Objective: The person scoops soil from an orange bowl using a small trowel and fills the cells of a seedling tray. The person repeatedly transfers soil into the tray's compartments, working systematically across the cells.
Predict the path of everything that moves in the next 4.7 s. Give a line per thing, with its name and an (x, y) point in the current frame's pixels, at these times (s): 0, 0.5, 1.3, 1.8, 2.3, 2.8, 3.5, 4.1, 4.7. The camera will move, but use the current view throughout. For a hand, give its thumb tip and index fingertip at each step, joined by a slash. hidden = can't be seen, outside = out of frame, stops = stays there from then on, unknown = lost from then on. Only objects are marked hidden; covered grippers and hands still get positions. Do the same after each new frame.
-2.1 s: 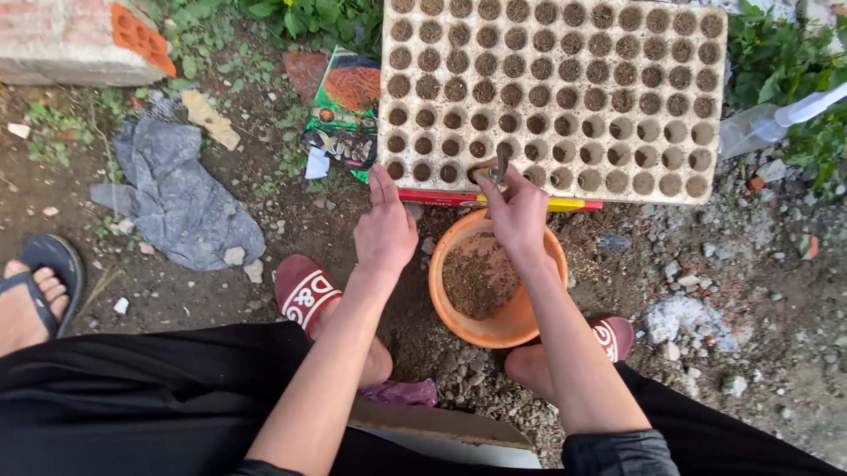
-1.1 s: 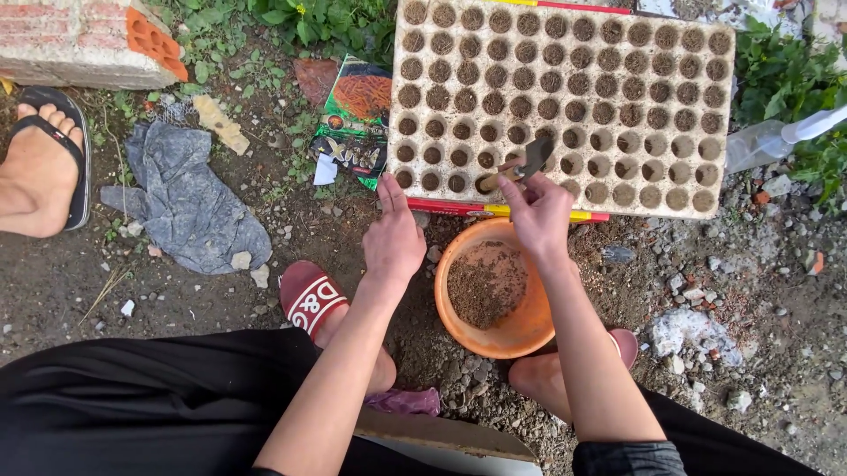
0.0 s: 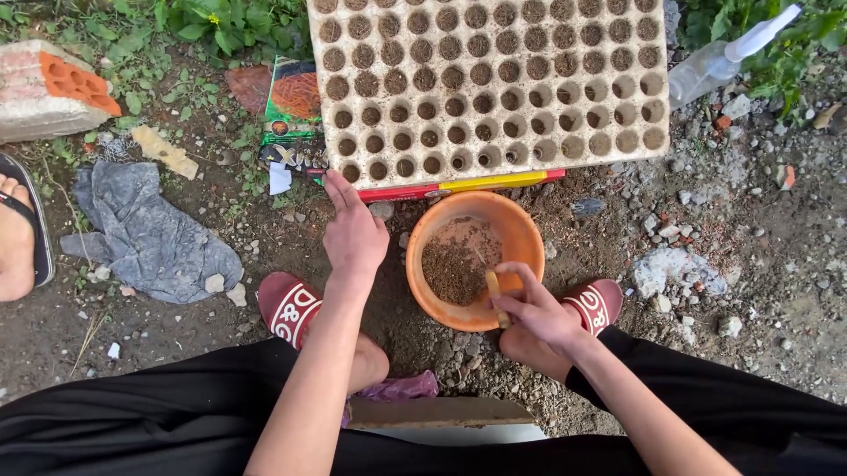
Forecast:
small trowel with wooden handle: (494, 286) (509, 255) (506, 267) (487, 279) (487, 287) stops
right hand: (493, 297)/(493, 270) (504, 263)/(503, 251) (513, 258)/(521, 275) (502, 269)/(503, 283) (510, 265)/(507, 284) (504, 269)/(507, 287) (509, 267)/(505, 285) (515, 268)/(508, 280) (515, 271)/(506, 276)

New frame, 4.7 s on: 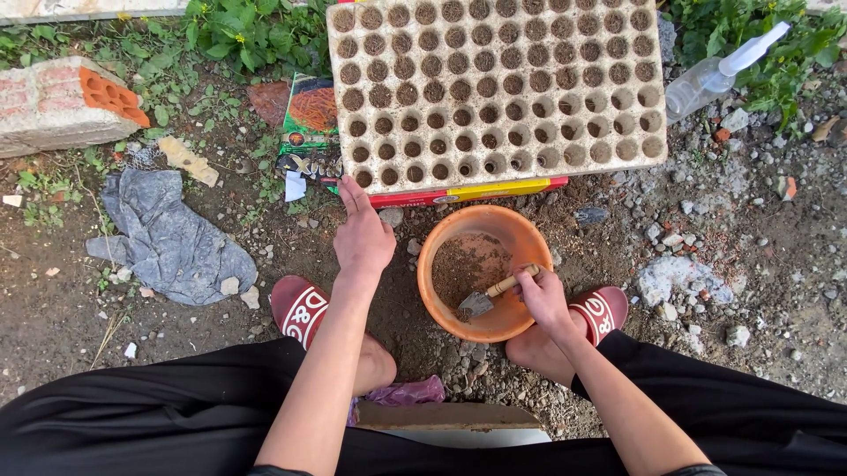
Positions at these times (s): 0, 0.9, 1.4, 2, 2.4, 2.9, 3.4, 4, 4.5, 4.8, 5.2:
small trowel with wooden handle: (495, 291) (527, 234) (495, 150) (477, 139) (503, 129) (461, 147) (454, 152) (461, 148) (459, 151) (455, 148) (462, 139)
right hand: (520, 273)/(512, 279) (573, 219)/(559, 245) (533, 130)/(518, 149) (531, 143)/(523, 134) (482, 148)/(478, 153) (447, 167)/(460, 164) (436, 161)/(464, 183) (447, 163)/(477, 178) (431, 166)/(467, 182) (438, 170)/(464, 183) (438, 162)/(471, 180)

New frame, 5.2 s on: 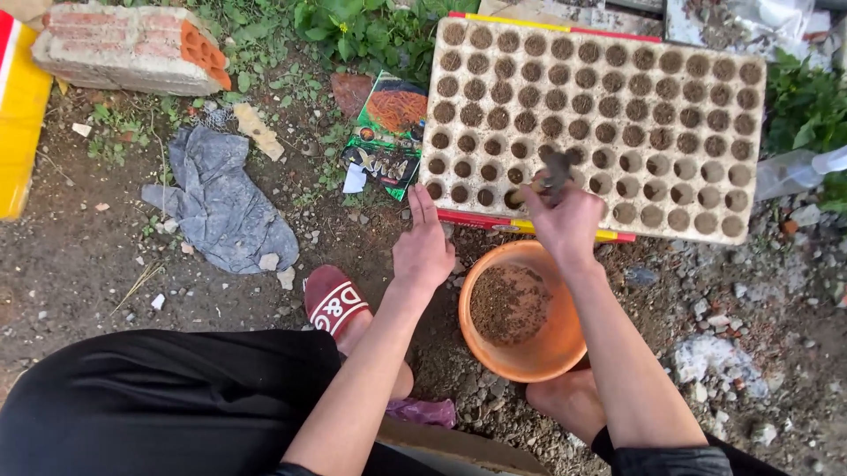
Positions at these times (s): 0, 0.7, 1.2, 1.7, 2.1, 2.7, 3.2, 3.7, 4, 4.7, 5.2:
small trowel with wooden handle: (545, 177) (541, 189) (573, 343) (557, 321) (537, 309) (535, 312) (540, 327) (541, 305) (532, 323) (520, 310) (529, 310)
right hand: (514, 193)/(544, 219) (511, 199)/(532, 219) (565, 357)/(580, 341) (557, 333)/(556, 303) (527, 316)/(531, 306) (530, 317)/(532, 310) (543, 318)/(548, 333) (558, 305)/(556, 306) (550, 317)/(546, 329) (537, 311)/(532, 309) (561, 309)/(548, 309)

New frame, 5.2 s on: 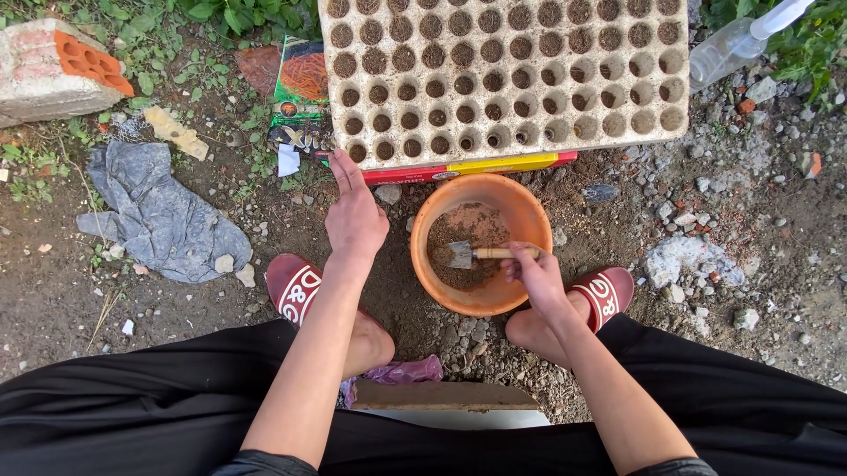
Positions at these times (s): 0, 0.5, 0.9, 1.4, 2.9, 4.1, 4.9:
small trowel with wooden handle: (486, 253) (523, 173) (519, 136) (503, 130) (483, 264) (521, 130) (519, 163)
right hand: (515, 244)/(505, 247) (575, 178)/(559, 178) (557, 120)/(553, 127) (510, 125)/(514, 122) (507, 252)/(501, 253) (537, 117)/(541, 122) (542, 192)/(541, 174)

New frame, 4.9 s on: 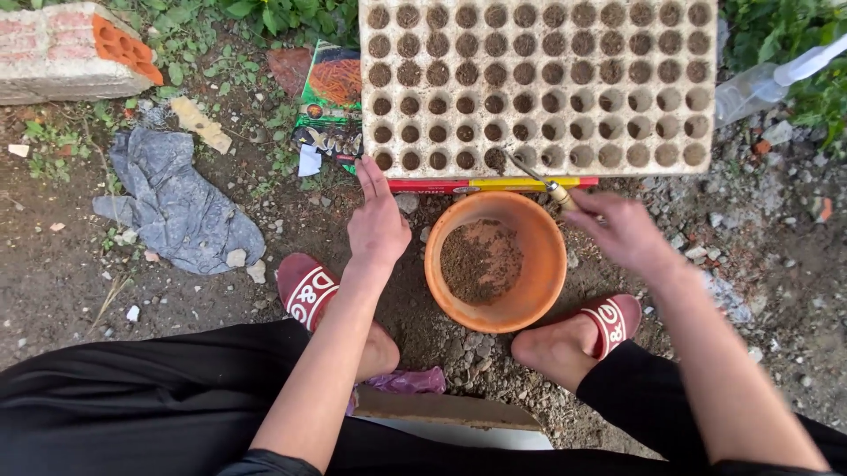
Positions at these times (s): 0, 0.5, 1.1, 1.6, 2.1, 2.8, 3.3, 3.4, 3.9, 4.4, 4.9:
small trowel with wooden handle: (547, 184) (540, 156) (593, 94) (567, 121) (540, 121) (511, 142) (527, 140) (520, 140) (514, 150) (527, 145) (520, 141)
right hand: (568, 214)/(567, 196) (565, 149)/(560, 143) (612, 120)/(588, 113) (546, 119)/(543, 125) (520, 138)/(528, 130) (493, 158)/(511, 164) (504, 158)/(524, 169) (505, 152)/(522, 164) (491, 157)/(510, 166) (502, 153)/(525, 166) (501, 155)/(513, 165)

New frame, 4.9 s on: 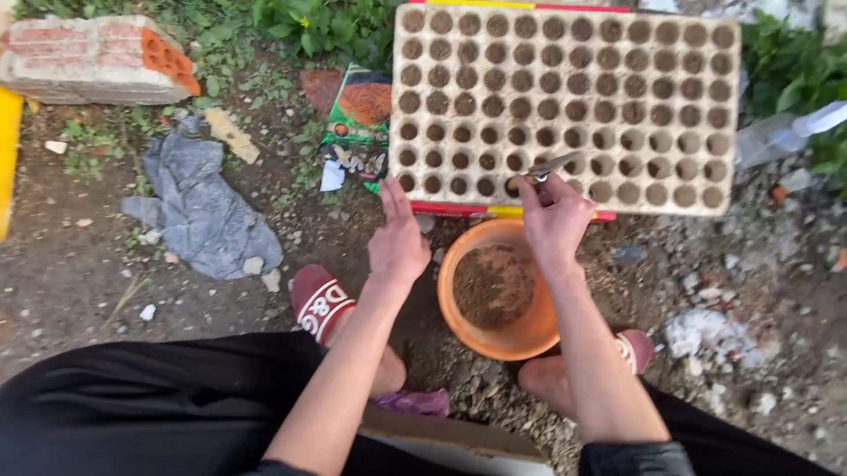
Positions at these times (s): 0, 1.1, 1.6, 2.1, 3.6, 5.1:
small trowel with wooden handle: (541, 173) (542, 166) (544, 183) (541, 180) (546, 173) (532, 329)
right hand: (522, 185)/(533, 196) (523, 183)/(542, 200) (521, 188)/(535, 203) (519, 188)/(537, 205) (527, 183)/(546, 201) (533, 342)/(528, 333)

